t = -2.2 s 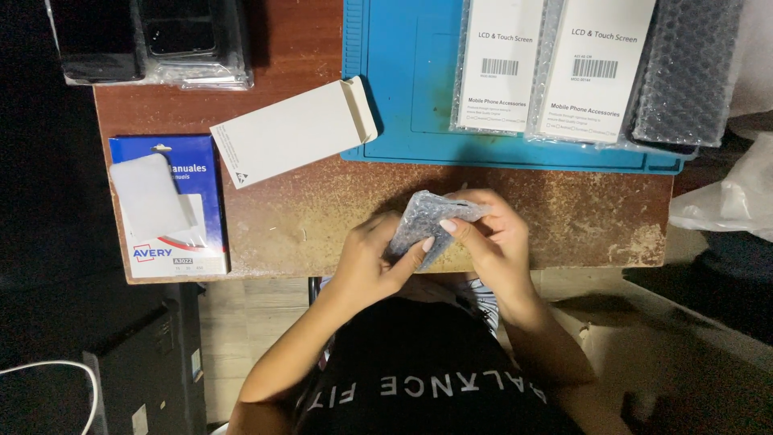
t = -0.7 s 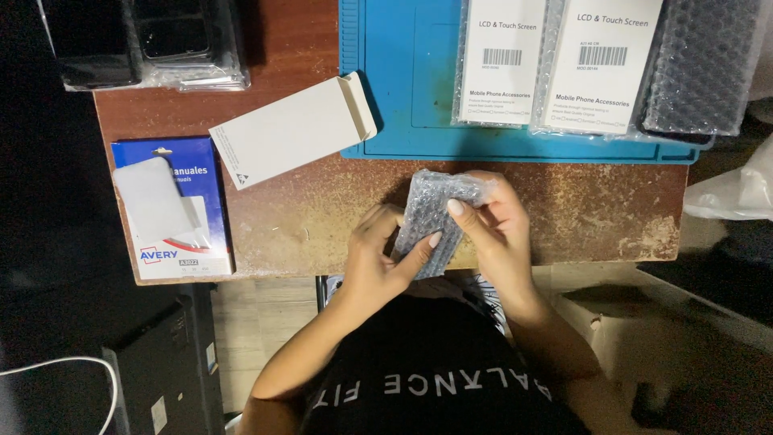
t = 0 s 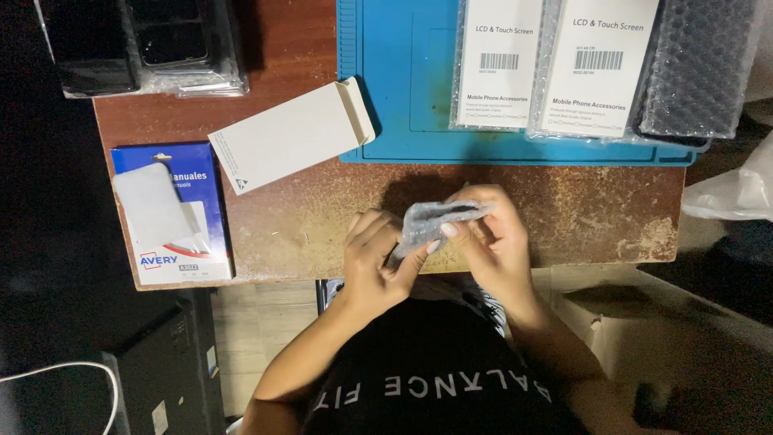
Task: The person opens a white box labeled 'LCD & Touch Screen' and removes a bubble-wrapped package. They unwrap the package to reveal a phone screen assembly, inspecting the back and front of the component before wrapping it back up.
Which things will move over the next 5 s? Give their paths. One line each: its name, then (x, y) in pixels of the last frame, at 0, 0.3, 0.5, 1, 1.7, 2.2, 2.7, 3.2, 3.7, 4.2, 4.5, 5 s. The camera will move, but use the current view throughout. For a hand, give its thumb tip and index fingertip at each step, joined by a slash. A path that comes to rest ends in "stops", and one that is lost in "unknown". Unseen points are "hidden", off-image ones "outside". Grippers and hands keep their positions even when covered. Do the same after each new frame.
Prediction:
clear bubble wrap pouch with white label: (429, 228) (414, 233) (386, 224) (392, 219) (420, 206) (402, 202) (290, 174) (350, 202) (332, 206) stops
phone screen assembly: (425, 232) (410, 234) (382, 225) (386, 219) (418, 204) (408, 200) (502, 171) (458, 187) (450, 205) (455, 212) (449, 201) (465, 271)
left hand: (432, 242)/(406, 251) (389, 242)/(387, 253) (386, 249)/(385, 247) (395, 239)/(395, 260) (327, 198)/(342, 199) (307, 194)/(317, 201) (203, 183)/(223, 195) (336, 193)/(340, 177) (361, 218)/(376, 251) (363, 223)/(377, 253) (389, 243)/(380, 192) (397, 273)/(396, 218)
right hand: (447, 220)/(453, 201) (469, 268)/(470, 260) (471, 246)/(472, 245) (452, 264)/(453, 243) (478, 213)/(468, 202) (475, 208)/(467, 190) (564, 181)/(548, 161) (533, 184)/(513, 176) (537, 193)/(518, 179) (533, 205)/(515, 183) (518, 232)/(505, 195) (447, 351)/(442, 313)

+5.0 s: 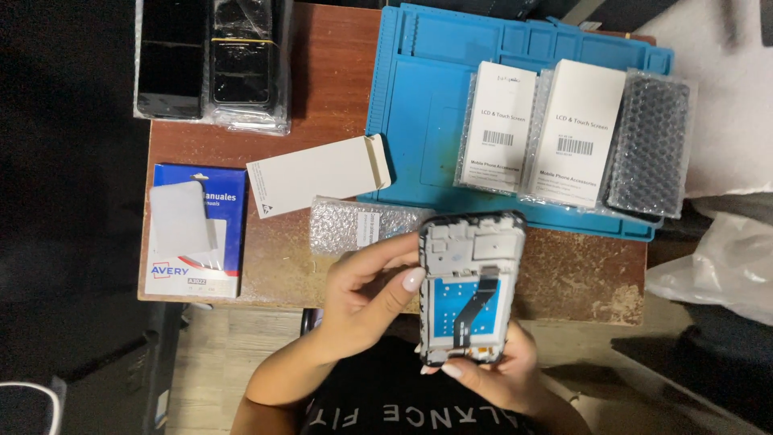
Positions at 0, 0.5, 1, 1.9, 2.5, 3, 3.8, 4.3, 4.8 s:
phone screen assembly: (467, 290) (490, 319) (480, 317) (418, 284) (422, 280) (419, 278) (403, 267) stops
left hand: (416, 279)/(419, 235) (427, 307)/(435, 267) (421, 303)/(427, 262) (356, 263)/(473, 278) (384, 254)/(454, 251) (385, 251)/(453, 250) (354, 220)/(452, 250) (353, 230)/(451, 265) (359, 229)/(433, 229)
right hand: (444, 367)/(440, 334) (449, 402)/(479, 317) (440, 401)/(470, 328) (451, 360)/(446, 313) (427, 287)/(448, 254) (434, 289)/(460, 277) outside/(413, 382) (402, 357)/(414, 322) (403, 371)/(398, 304)

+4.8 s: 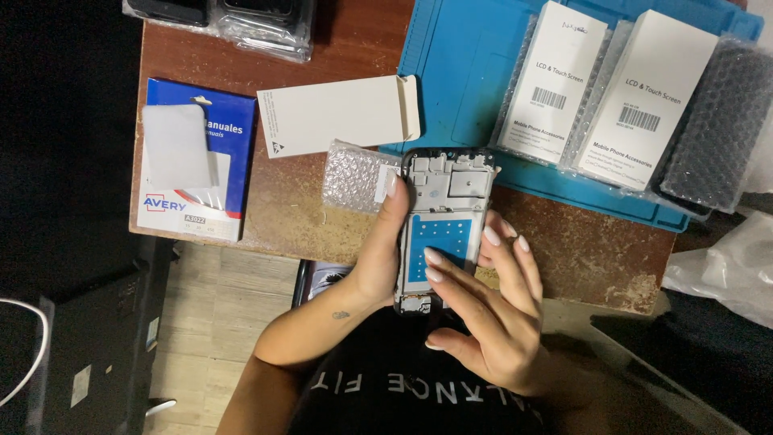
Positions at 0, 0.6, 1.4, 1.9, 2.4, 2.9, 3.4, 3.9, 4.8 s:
phone screen assembly: (442, 232) (451, 234) (450, 232) (452, 232) (451, 233) (450, 237) (455, 245) (455, 245) (459, 252)
left hand: (396, 181)/(479, 191) (397, 189)/(476, 188) (405, 184)/(487, 189) (410, 188)/(487, 196) (410, 192)/(486, 203) (412, 194)/(486, 205) (436, 203)/(482, 219) (438, 202)/(492, 212) (431, 212)/(489, 222)
right hand: (433, 344)/(432, 271) (423, 293)/(423, 253) (420, 274)/(433, 251) (425, 267)/(435, 247) (424, 268)/(430, 256) (424, 271)/(428, 261) (440, 247)/(438, 256) (443, 238)/(433, 248) (447, 267)/(452, 271)

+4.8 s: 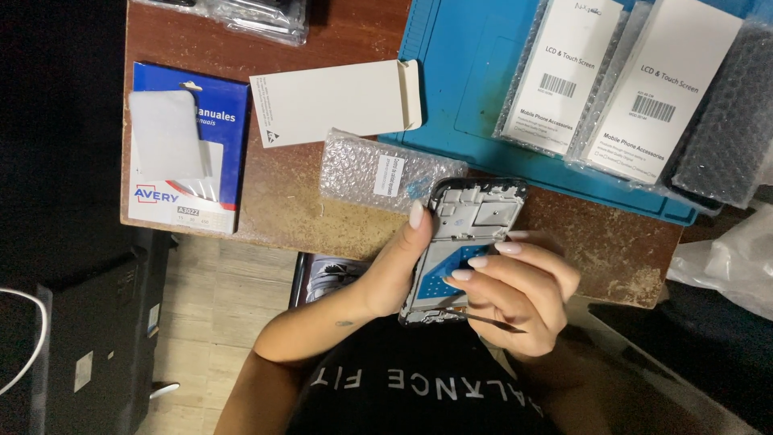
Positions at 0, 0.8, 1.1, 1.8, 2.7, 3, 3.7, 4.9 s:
left hand: (431, 210)/(492, 219) (417, 216)/(488, 230) (417, 219)/(489, 240) (417, 210)/(496, 228) (419, 207)/(497, 221) (403, 198)/(487, 211) (425, 198)/(508, 214) (431, 192)/(508, 229)
right hand: (447, 268)/(453, 272) (475, 302)/(456, 300) (475, 308)/(459, 307) (467, 309)/(464, 312) (470, 297)/(461, 304) (461, 312)/(458, 277) (456, 333)/(429, 262) (483, 319)/(457, 260)

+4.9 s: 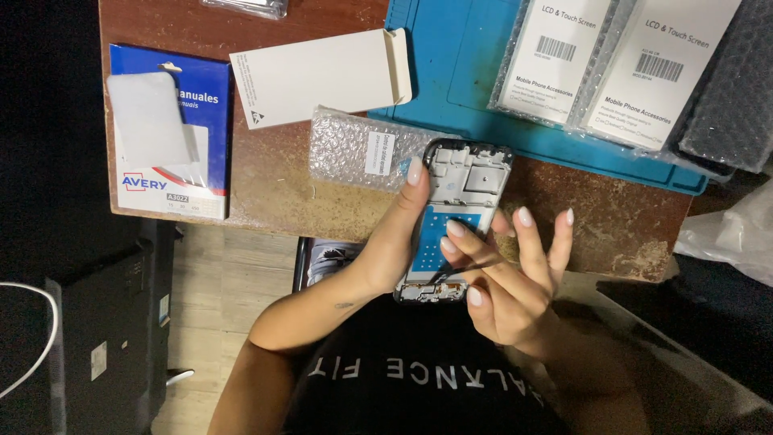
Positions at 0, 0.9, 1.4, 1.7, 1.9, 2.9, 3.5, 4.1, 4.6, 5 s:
phone screen assembly: (451, 222) (437, 214) (436, 213) (445, 223) (445, 223) (480, 207) (430, 163) (446, 180) (434, 193) (411, 207)
left hand: (417, 165)/(501, 202) (398, 152)/(475, 162) (396, 164)/(467, 161) (419, 158)/(470, 153) (421, 153)/(472, 156) (437, 245)/(466, 181) (405, 226)/(404, 156) (417, 235)/(429, 179) (432, 237)/(446, 169) (430, 223)/(435, 210)
right hand: (477, 297)/(450, 238) (428, 271)/(444, 229) (427, 263)/(501, 161) (441, 234)/(446, 187) (453, 213)/(453, 168) (499, 190)/(493, 167) (472, 281)/(473, 230) (474, 302)/(502, 255) (482, 275)/(497, 256) (471, 293)/(474, 279)

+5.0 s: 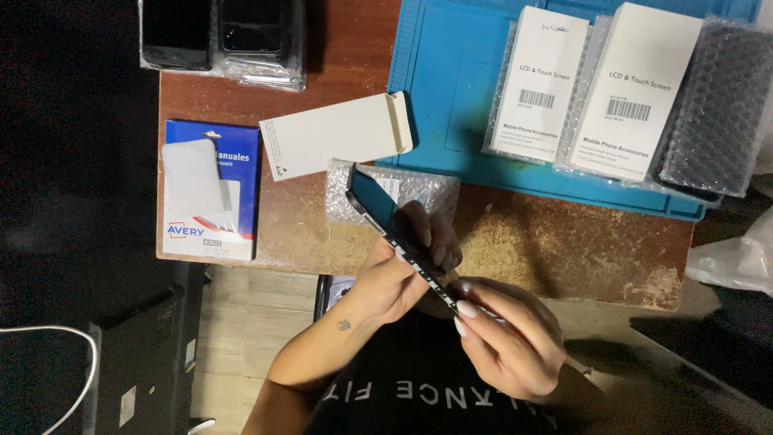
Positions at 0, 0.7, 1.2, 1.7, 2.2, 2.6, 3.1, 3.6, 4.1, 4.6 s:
phone screen assembly: (405, 244) (422, 270) (429, 275) (467, 286) (462, 289) (470, 297) (480, 303) (484, 301) (474, 294) (461, 288)
left hand: (418, 256)/(425, 246) (437, 278)/(438, 272) (445, 288)/(446, 273) (454, 272)/(445, 262) (446, 271)/(441, 264) (460, 286)/(453, 276) (477, 307)/(463, 295) (467, 295)/(455, 285) (464, 298)/(449, 278) (425, 292)/(413, 276)
right hand: (464, 319)/(464, 305) (457, 343)/(465, 302) (460, 349)/(472, 309) (511, 317)/(533, 307) (511, 325)/(530, 317) (504, 333)/(524, 315) (515, 326)/(531, 308) (497, 326)/(522, 300) (505, 315)/(520, 301) (553, 326)/(547, 306)

